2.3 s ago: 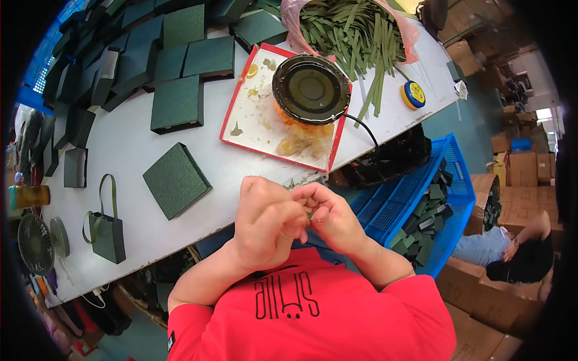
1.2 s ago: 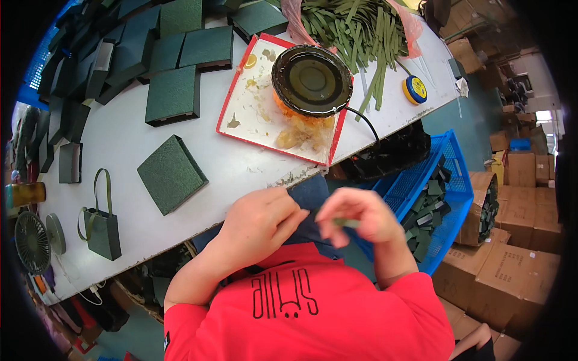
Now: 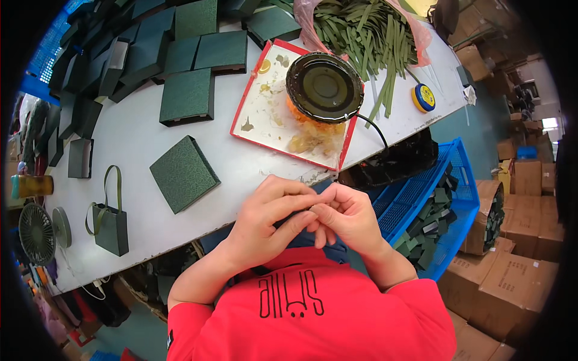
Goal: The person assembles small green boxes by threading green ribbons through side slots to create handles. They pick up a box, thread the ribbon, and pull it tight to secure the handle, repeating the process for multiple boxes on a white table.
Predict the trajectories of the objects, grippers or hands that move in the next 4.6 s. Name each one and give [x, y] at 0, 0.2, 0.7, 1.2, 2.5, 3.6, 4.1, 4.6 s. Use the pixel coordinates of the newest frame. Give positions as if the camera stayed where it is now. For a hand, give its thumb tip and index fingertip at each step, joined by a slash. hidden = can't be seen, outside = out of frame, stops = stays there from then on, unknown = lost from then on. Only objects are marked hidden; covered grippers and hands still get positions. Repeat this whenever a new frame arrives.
green ribbon strip: [315, 208] [309, 202] [317, 183] [305, 192] hidden hidden [90, 247] [93, 244]
left hand: [309, 214]/[316, 202] [286, 210]/[283, 204] [267, 198]/[267, 180] [312, 214]/[306, 172] [192, 290]/[190, 270] [79, 230]/[83, 231] [91, 242]/[89, 244] [94, 242]/[91, 242]
right hand: [315, 206]/[311, 209] [327, 195]/[326, 200] [329, 188]/[320, 185] [316, 198]/[311, 200] [210, 257]/[220, 258] unknown

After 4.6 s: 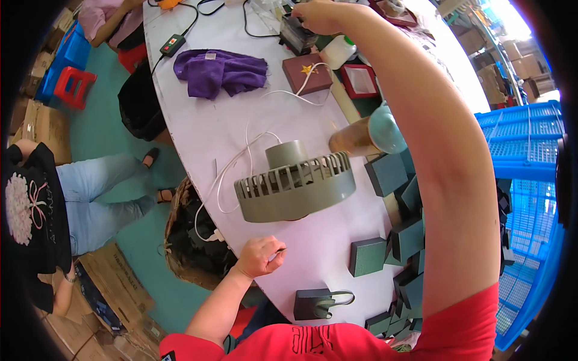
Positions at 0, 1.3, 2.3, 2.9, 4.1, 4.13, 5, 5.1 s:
green ribbon strip: [280, 251] [274, 226] outside hidden outside outside outside outside
black thread snips: hidden [384, 339] outside outside outside outside outside outside
left hand: [282, 251]/[282, 248] [274, 231]/[275, 234] outside outside outside outside outside outside
right hand: [313, 25]/[298, 23] [382, 355]/[377, 346] outside outside outside outside outside outside

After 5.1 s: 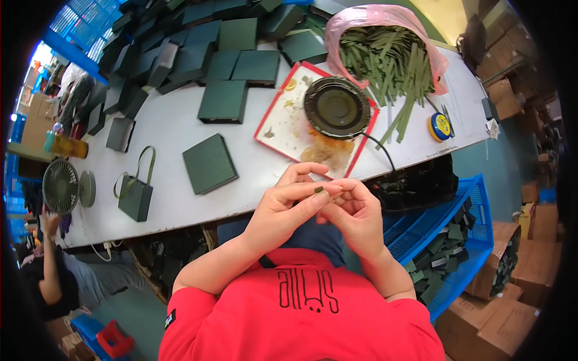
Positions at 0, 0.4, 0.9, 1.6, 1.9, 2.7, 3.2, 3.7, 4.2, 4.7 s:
green cardboard box sleeve: [210, 164] [215, 160] [240, 179] [242, 181] [248, 183] [250, 203] [255, 206] [239, 185] [237, 203] [243, 202]
green ribbon strip: [319, 190] [359, 176] [360, 146] [353, 139] [355, 145] [268, 225] [267, 213] [266, 201] [310, 209] [316, 200]
left hand: [322, 201]/[335, 186] [224, 186]/[205, 130] [242, 203]/[236, 152] [242, 203]/[236, 154] [252, 205]/[241, 155] [250, 234]/[258, 164] [256, 223]/[264, 171] [247, 213]/[239, 151] [240, 230]/[236, 169] [245, 226]/[243, 170]
right hand: [325, 208]/[328, 186] [357, 184]/[353, 182] [363, 151]/[359, 154] [354, 142]/[352, 152] [358, 151]/[357, 159] [270, 228]/[282, 234] [275, 225]/[284, 232] [299, 223]/[292, 238] [359, 186]/[346, 173] [363, 162]/[355, 162]

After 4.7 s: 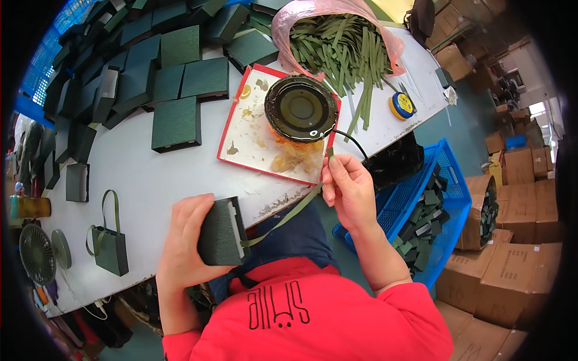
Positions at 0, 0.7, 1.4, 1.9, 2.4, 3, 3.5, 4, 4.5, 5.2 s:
green cardboard box sleeve: [222, 232] [240, 232] [241, 245] [242, 248] [237, 245] [244, 240] [221, 228] [218, 234] [165, 208] [170, 209]
green ribbon strip: [296, 209] [298, 205] [287, 254] [287, 258] [301, 253] [274, 252] [278, 218] [293, 221] [206, 159] [155, 157]
left hand: [231, 255]/[214, 199] [245, 257]/[235, 197] [245, 267]/[241, 203] [247, 270]/[242, 208] [240, 270]/[237, 207] [245, 259]/[243, 201] [234, 258]/[212, 188] [232, 265]/[206, 192] [180, 229]/[144, 183] [146, 204]/[140, 200]
right hand: [336, 159]/[327, 161] [324, 139]/[324, 150] [272, 221]/[279, 223] [266, 225]/[279, 229] [274, 212]/[272, 228] [266, 214]/[263, 217] [336, 187]/[312, 204] [290, 240]/[283, 248] [415, 175]/[404, 183] [355, 135]/[352, 129]

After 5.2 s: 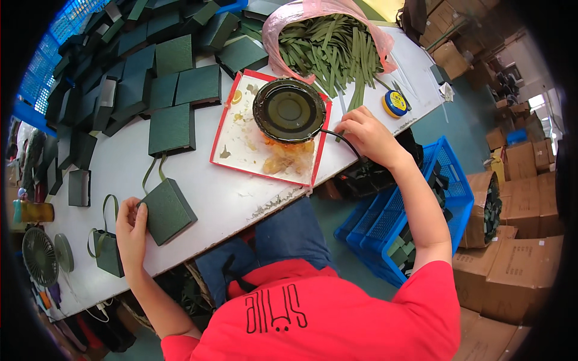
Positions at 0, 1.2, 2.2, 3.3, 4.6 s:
green cardboard box sleeve: [168, 212] [179, 217] [184, 215] [222, 234] [212, 234]
green ribbon strip: [154, 162] [162, 181] [168, 180] [216, 181] [196, 192]
green ribbon strip: [350, 110] [321, 137] [320, 133] [237, 245] [283, 217]
left hand: [145, 208]/[139, 203] [192, 232]/[168, 194] [202, 233]/[173, 188] [239, 261]/[226, 196] [236, 266]/[208, 205]
right hand: [348, 136]/[344, 129] [327, 143]/[323, 147] [328, 139]/[327, 145] [246, 245]/[259, 247] [335, 186]/[319, 177]

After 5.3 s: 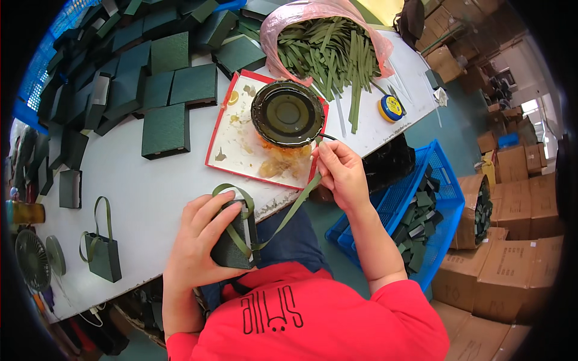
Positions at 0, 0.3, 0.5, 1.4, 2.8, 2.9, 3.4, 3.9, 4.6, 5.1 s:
green cardboard box sleeve: [235, 236] [238, 233] [237, 233] [237, 248] [234, 238] [237, 238] [209, 229] [99, 257] [98, 266] [98, 266]
green ribbon strip: [221, 188] [225, 186] [225, 185] [230, 194] [223, 187] [223, 186] [188, 185] [71, 240] [90, 218] [90, 218]
green ribbon strip: [294, 208] [294, 206] [297, 206] [289, 259] [263, 217] [260, 221] [246, 211] [100, 205] stops
green cardboard box sleeve: [165, 131] [165, 131] [165, 131] [165, 131] [165, 131] [165, 131] [165, 131] [165, 131] [162, 141] [169, 185]
left hand: [248, 263]/[238, 208] [252, 261]/[243, 208] [251, 261]/[242, 206] [254, 277]/[241, 206] [245, 261]/[236, 199] [247, 260]/[240, 199] [233, 252]/[200, 188] [112, 253]/[79, 241] [178, 171]/[166, 135] [176, 185]/[163, 159]
right hand: [323, 145]/[313, 154] [319, 138]/[312, 149] [324, 141]/[317, 152] [263, 222]/[270, 232] [264, 235]/[268, 236] [260, 237]/[265, 238] [341, 187]/[341, 193] [323, 190]/[316, 188] [371, 154]/[364, 157] [353, 154]/[352, 147]

